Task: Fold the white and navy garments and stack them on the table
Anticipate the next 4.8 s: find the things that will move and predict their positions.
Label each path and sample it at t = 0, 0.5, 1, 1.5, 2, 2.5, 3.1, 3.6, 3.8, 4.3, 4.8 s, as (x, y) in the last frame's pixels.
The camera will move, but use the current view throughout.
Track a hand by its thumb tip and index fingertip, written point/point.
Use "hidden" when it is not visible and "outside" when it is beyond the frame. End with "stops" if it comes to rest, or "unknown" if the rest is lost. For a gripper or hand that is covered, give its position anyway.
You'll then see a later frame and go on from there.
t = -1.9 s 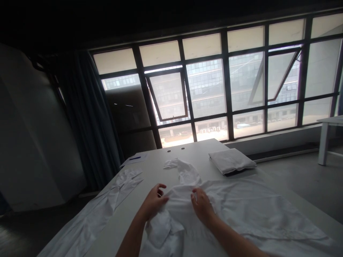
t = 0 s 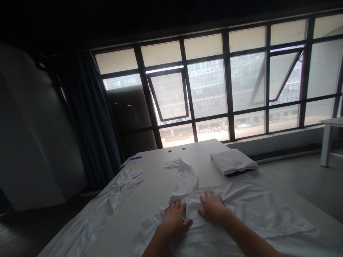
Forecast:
left hand: (191, 222)/(185, 205) (189, 211)/(182, 198) (170, 197)/(169, 193) (167, 197)/(167, 194) (163, 203)/(164, 197) unknown
right hand: (199, 209)/(200, 196) (195, 204)/(199, 199) (202, 197)/(203, 187) (200, 200)/(197, 191) (199, 206)/(198, 193) (197, 215)/(196, 206) (191, 207)/(191, 194) (191, 206)/(191, 194) (192, 208)/(192, 195) (194, 207)/(195, 195) (204, 206)/(205, 192)

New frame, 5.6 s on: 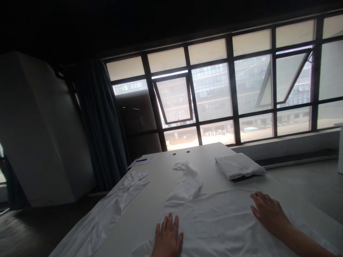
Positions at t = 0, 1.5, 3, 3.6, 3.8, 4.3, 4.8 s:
white long-sleeved shirt: (225, 228) (188, 220) (189, 221) (191, 223) stops
left hand: (180, 235)/(176, 217) (191, 215)/(188, 203) (146, 220)/(142, 210) (148, 232)/(145, 221) (152, 247)/(147, 224) (152, 249)/(147, 224) unknown
right hand: (253, 206)/(250, 198) (208, 194)/(211, 185) (227, 201)/(227, 191) (246, 202)/(249, 206) (245, 201)/(248, 205) (248, 204)/(251, 207) (246, 205)/(247, 207)

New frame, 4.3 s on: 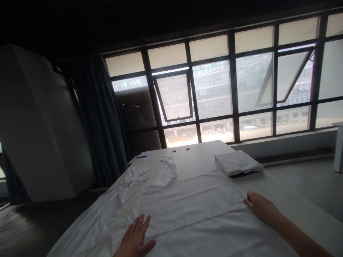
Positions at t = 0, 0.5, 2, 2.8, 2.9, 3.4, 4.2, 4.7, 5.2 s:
white long-sleeved shirt: (191, 218) (190, 218) (191, 205) (190, 203) stops
right hand: (247, 200)/(249, 203) (245, 201)/(246, 203) (236, 185)/(235, 188) (237, 183)/(235, 185) (230, 186)/(226, 184) (189, 232)/(188, 209) (224, 227)/(216, 206) (236, 210)/(235, 196) (227, 216)/(227, 201)

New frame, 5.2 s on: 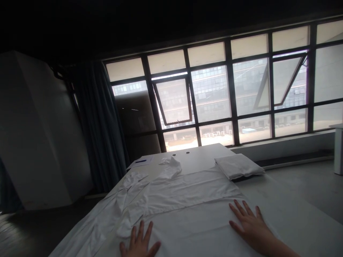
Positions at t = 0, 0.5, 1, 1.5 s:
left hand: (158, 240)/(150, 223) (157, 219)/(153, 207) (159, 239)/(157, 218) outside
right hand: (230, 222)/(229, 206) (221, 206)/(222, 195) (222, 207)/(221, 197) (216, 221)/(211, 209)

